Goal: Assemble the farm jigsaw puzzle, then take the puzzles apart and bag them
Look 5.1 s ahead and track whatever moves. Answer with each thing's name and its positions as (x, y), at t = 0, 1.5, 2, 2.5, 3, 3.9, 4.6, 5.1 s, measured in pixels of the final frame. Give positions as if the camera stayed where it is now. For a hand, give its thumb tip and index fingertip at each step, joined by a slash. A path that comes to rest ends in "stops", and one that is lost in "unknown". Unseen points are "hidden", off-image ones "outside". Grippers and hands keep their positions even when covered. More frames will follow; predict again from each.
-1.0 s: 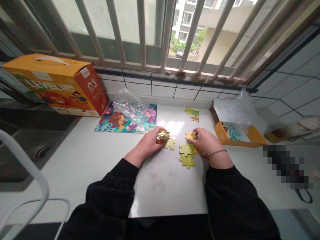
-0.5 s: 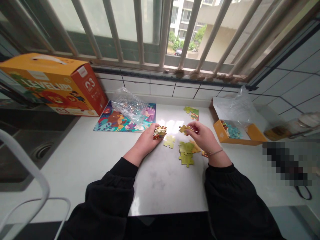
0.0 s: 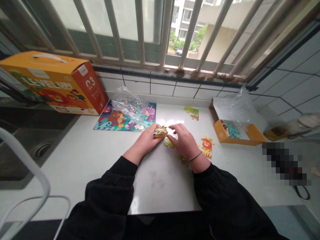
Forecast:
cluster of green jigsaw pieces: (184, 160) hidden (186, 153) (188, 153) (188, 155) hidden hidden hidden
yellow-green jigsaw section: (196, 148) (196, 148) (196, 148) (196, 148) (196, 148) (196, 148) (187, 151) (185, 156)
left hand: (164, 137)/(163, 129) (166, 142)/(163, 127) (164, 143)/(168, 130) (164, 143)/(168, 132) (164, 143)/(168, 132) (167, 152)/(166, 127) (167, 144)/(166, 128) (169, 145)/(169, 130)
right hand: (167, 136)/(167, 130) (166, 138)/(161, 140) (186, 156)/(185, 143) (188, 159)/(186, 143) (189, 159)/(189, 154) (167, 142)/(167, 142) (191, 145)/(195, 138) (187, 155)/(188, 144)

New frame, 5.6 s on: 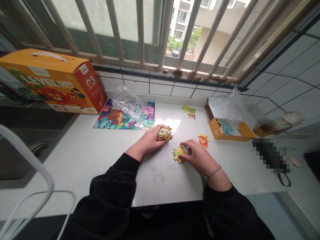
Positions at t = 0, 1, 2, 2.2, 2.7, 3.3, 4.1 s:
stack of jigsaw pieces: (165, 134) (164, 136) (165, 138) (167, 137) (168, 140) (168, 138) (164, 134)
yellow-green jigsaw section: (179, 154) (175, 144) hidden hidden hidden hidden hidden
orange lion jigsaw section: (203, 141) (203, 141) (203, 141) (203, 141) (203, 141) (202, 140) (190, 127)
left hand: (167, 141)/(167, 128) (165, 147)/(168, 128) (167, 152)/(168, 130) (169, 148)/(168, 132) (172, 153)/(170, 129) (170, 146)/(170, 135) (168, 144)/(165, 129)
right hand: (179, 156)/(179, 146) (176, 146)/(177, 143) (168, 142)/(168, 141) (166, 144)/(172, 130) (166, 148)/(168, 137) (199, 142)/(206, 135) (190, 125)/(193, 130)

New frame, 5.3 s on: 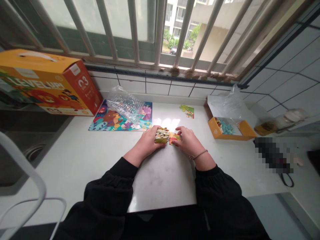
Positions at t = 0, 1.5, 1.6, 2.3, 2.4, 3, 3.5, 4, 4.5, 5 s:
green jigsaw piece: (183, 108) (184, 107) (184, 107) (162, 130) (163, 129) (166, 122) (166, 122) hidden hidden hidden
green and brown jigsaw corner section: (190, 112) (190, 112) (190, 112) (190, 112) (190, 112) (190, 112) (190, 112) (186, 115) (179, 118) (179, 123)
right hand: (173, 141)/(175, 131) (183, 109)/(189, 103) (183, 109)/(188, 103) (166, 130)/(165, 130) (167, 130)/(165, 130) (170, 123)/(173, 123) (173, 122)/(172, 123) (184, 121)/(188, 122) (182, 120)/(185, 113) (185, 118)/(188, 115)

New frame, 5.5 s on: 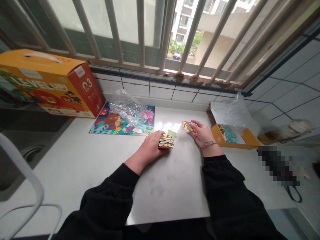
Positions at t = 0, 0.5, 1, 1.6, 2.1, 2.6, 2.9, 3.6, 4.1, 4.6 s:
stack of jigsaw pieces: (166, 142) (166, 141) (166, 141) (165, 140) (164, 142) (165, 142) (166, 143) (165, 139) (190, 132) (187, 144)
green and brown jigsaw corner section: (186, 126) (175, 134) (175, 134) hidden hidden hidden hidden hidden hidden hidden
clear plastic bag: (236, 112) (236, 112) (236, 112) (236, 112) (235, 110) (213, 108) (168, 115) (164, 115) stops
left hand: (168, 150)/(166, 137) (168, 150)/(166, 136) (168, 151)/(166, 137) (168, 149)/(163, 130) (168, 150)/(164, 136) (168, 150)/(164, 137) (169, 151)/(165, 139) (166, 150)/(163, 133) (174, 154)/(172, 138) (166, 138)/(166, 132)
right hand: (188, 124)/(192, 122) (174, 138)/(172, 129) (173, 139)/(173, 136) (168, 133)/(163, 136) (220, 121)/(220, 122) (201, 119)/(203, 114) (170, 134)/(166, 127) (158, 151)/(162, 133) (191, 130)/(187, 125) (190, 144)/(177, 135)

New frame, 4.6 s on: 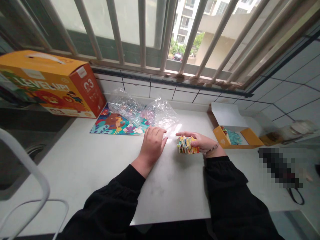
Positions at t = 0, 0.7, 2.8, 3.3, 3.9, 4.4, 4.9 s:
stack of jigsaw pieces: (187, 145) (181, 149) (175, 131) (185, 124) (197, 117) stops
clear plastic bag: (162, 117) (166, 119) (183, 137) (191, 130) (199, 123) stops
clear plastic bag: (126, 106) (126, 106) (126, 106) (126, 106) (126, 107) (168, 118) (204, 110)
left hand: (166, 138)/(167, 133) (161, 131)/(161, 132) (184, 153)/(183, 147) (166, 138)/(166, 139) (141, 125)/(138, 119) (171, 143)/(175, 139) (138, 127)/(130, 122)
right hand: (191, 145)/(177, 136) (185, 150)/(169, 130) (173, 137)/(172, 132) unknown

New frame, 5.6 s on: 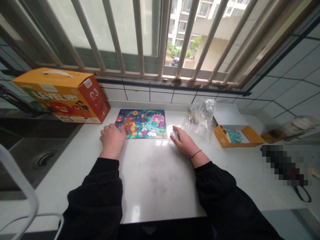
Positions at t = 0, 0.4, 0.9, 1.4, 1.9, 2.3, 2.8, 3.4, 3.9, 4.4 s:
blue animal jigsaw puzzle: (141, 124) (154, 132) (150, 134) stops
left hand: (123, 127)/(115, 127) (125, 128)/(124, 137) (124, 128)/(123, 135) (123, 129)/(123, 135) (130, 128)/(127, 128) (133, 130)/(132, 130) (132, 129)/(138, 129) (132, 125)/(142, 128) (134, 129)/(139, 127) (138, 132)/(141, 128)
right hand: (171, 136)/(172, 127) (182, 129)/(182, 130) (182, 129)/(182, 131) (179, 127)/(180, 128) (174, 130)/(176, 127) (174, 130)/(176, 126) (174, 128)/(173, 130) (170, 132)/(171, 131) (172, 129)/(172, 126) (170, 131)/(170, 128)

